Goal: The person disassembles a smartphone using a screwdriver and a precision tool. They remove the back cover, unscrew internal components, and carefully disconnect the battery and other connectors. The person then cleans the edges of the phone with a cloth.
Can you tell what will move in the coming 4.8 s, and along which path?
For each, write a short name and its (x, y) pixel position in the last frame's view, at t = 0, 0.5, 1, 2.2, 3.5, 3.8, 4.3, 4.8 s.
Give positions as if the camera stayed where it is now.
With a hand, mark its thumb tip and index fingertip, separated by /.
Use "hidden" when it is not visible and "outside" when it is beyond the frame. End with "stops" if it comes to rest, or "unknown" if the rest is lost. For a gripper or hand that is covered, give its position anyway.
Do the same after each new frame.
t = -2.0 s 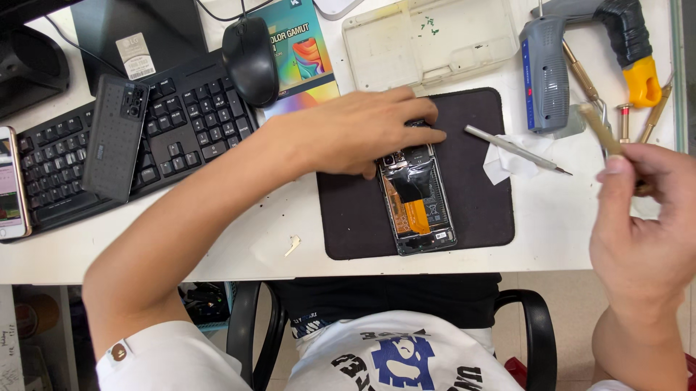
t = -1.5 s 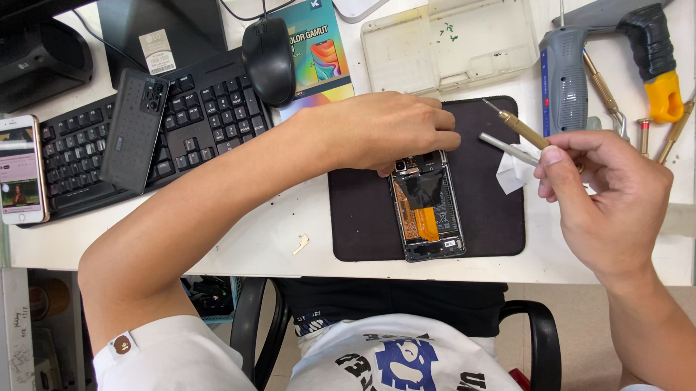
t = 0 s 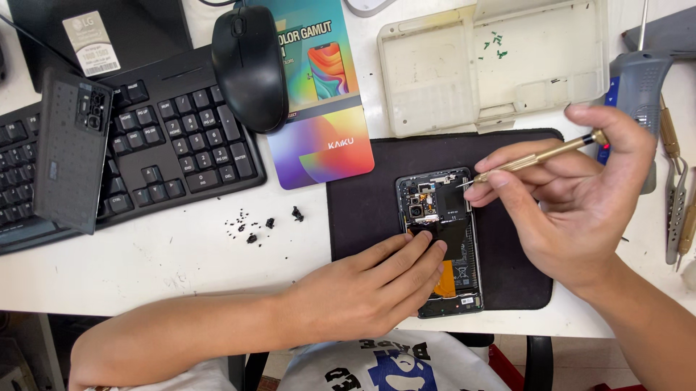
gold precision screwdriver: (533, 159) (547, 160) (537, 173) (465, 205) hidden (488, 226) (512, 220) (577, 245)
left hand: (405, 298)/(428, 264) (404, 296)/(425, 264) (406, 296)/(430, 260) (406, 303)/(428, 264) (406, 305)/(426, 273) (413, 303)/(416, 278) (426, 256)/(420, 240) (420, 257)/(417, 249)
right hand: (500, 168)/(567, 111) (513, 170)/(577, 116) (528, 177)/(546, 116) (442, 212)/(449, 189) (435, 257)/(398, 185) (472, 231)/(475, 164) (498, 228)/(532, 142) (548, 246)/(576, 158)

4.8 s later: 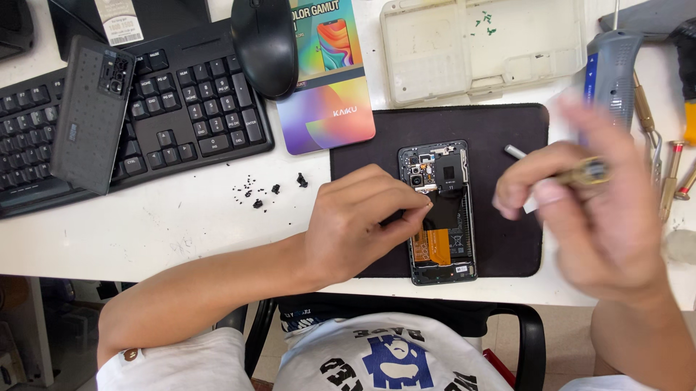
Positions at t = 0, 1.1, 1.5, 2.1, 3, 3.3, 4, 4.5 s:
gold precision screwdriver: (565, 179) (462, 242) (456, 239) (464, 233) (458, 230) (461, 227) (452, 225) (452, 223)
left hand: (424, 212)/(422, 202) (419, 213)/(413, 207) (420, 218)/(415, 207) (418, 218)/(413, 207) (415, 219)/(413, 209) (413, 218)/(411, 204) (408, 227)/(409, 210) (404, 227)/(410, 210)
right hand: (540, 184)/(564, 101) (441, 218)/(436, 205) (449, 222)/(437, 202) (438, 210)/(437, 195) (442, 215)/(442, 203) (436, 212)/(435, 199) stops

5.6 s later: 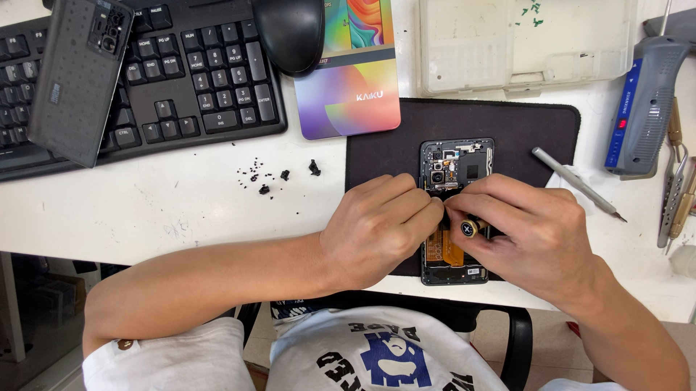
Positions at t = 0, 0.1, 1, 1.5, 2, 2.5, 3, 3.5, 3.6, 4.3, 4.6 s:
gold precision screwdriver: (476, 227) (479, 226) (505, 230) (492, 252) (483, 249) (474, 242) (663, 167) (694, 163) (669, 168) (621, 168) (610, 169)
left hand: (425, 225)/(434, 208) (425, 226)/(435, 206) (447, 226)/(454, 208) (441, 222)/(449, 209) (441, 222)/(447, 207) (439, 217)/(446, 199) (519, 72)/(513, 69) (480, 124)/(506, 100) (462, 185)/(490, 143) (406, 187)/(493, 158) (410, 186)/(505, 155)
right hand: (457, 214)/(455, 202) (458, 212)/(457, 202) (470, 211)/(474, 199) (472, 217)/(471, 203) (470, 213)/(468, 204) (468, 217)/(466, 201) (613, 132)/(627, 133) (647, 136)/(659, 134) (636, 140)/(642, 132) (585, 160)/(596, 141) (576, 164)/(588, 144)

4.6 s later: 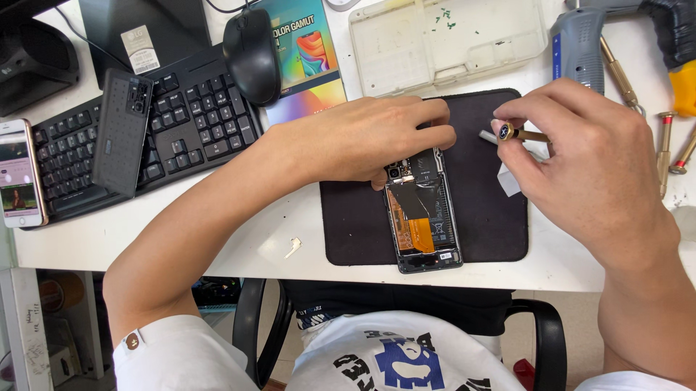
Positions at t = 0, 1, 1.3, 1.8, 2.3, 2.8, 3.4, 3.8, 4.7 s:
gold precision screwdriver: (531, 136) (470, 161) (453, 175) (465, 167) (463, 171) (462, 161) (532, 122) (566, 47) (523, 148)
black motherboard cover with graphite sheet: (416, 177) (416, 177) (418, 174) (423, 180) (428, 185) (425, 190) (478, 175) (487, 94) (375, 63)
left hand: (377, 182)/(447, 141) (381, 191)/(425, 113) (386, 189)/(424, 111) (389, 191)/(422, 123) (388, 187)/(424, 129) (387, 181)/(422, 138) (387, 193)/(418, 135) (393, 210)/(401, 171) (408, 257)/(414, 232)
right hand: (503, 137)/(504, 117) (438, 165)/(443, 137) (426, 180)/(426, 154) (439, 174)/(444, 136) (430, 179)/(445, 152) (427, 173)/(434, 168) (498, 152)/(495, 135) (535, 62)/(530, 63) (507, 146)/(507, 143)

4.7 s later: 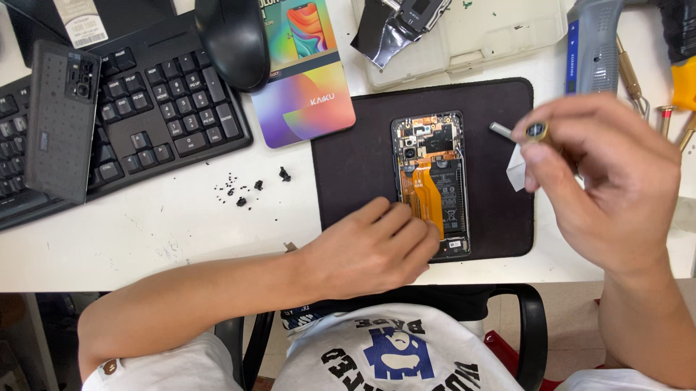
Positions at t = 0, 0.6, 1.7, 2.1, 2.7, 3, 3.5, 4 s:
gold precision screwdriver: (549, 141) (568, 209) (514, 252) (480, 258) (473, 245) hidden hidden hidden
opened smartphone with orange flex cable: (431, 187) (435, 173) (429, 167) stops
left hand: (414, 256)/(420, 230) (409, 260)/(418, 215) (409, 262)/(410, 225) (408, 257)/(411, 228) (400, 255)/(409, 228) (396, 256)/(407, 232) (398, 253)/(407, 230) (402, 250)/(411, 227)
right hand: (531, 139)/(531, 135) (594, 197)/(581, 188) (490, 259)/(516, 235) (478, 288)/(487, 265) (508, 294)/(472, 250) (490, 282)/(473, 241) (501, 288)/(469, 246) (493, 290)/(454, 236)

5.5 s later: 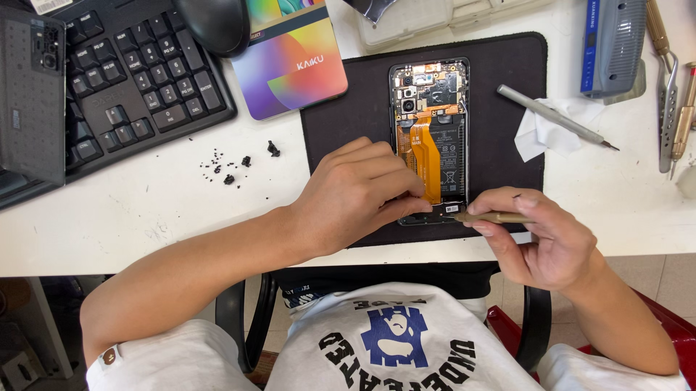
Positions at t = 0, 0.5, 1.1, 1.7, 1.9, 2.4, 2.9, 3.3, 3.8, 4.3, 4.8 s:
gold precision screwdriver: (498, 218) (478, 236) (475, 234) (472, 233) (471, 232) (508, 203) (494, 227) (481, 223) (435, 228) hidden hidden
left hand: (426, 212)/(413, 199) (432, 211)/(409, 202) (426, 210)/(410, 199) (422, 214)/(413, 196) (419, 219)/(412, 203) (430, 225)/(424, 209) (424, 204)/(423, 192) (420, 202)/(420, 191) (417, 212)/(419, 201) (410, 212)/(416, 200) (409, 205)/(412, 197)
right hand: (489, 227)/(519, 189) (460, 243)/(478, 224) (454, 271)/(438, 229) (471, 263)/(435, 197) (470, 248)/(461, 177) (494, 210)/(534, 144) (482, 232)/(515, 201) (466, 229)/(489, 203) (450, 252)/(443, 233) (458, 271)/(414, 225) (449, 262)/(406, 212)

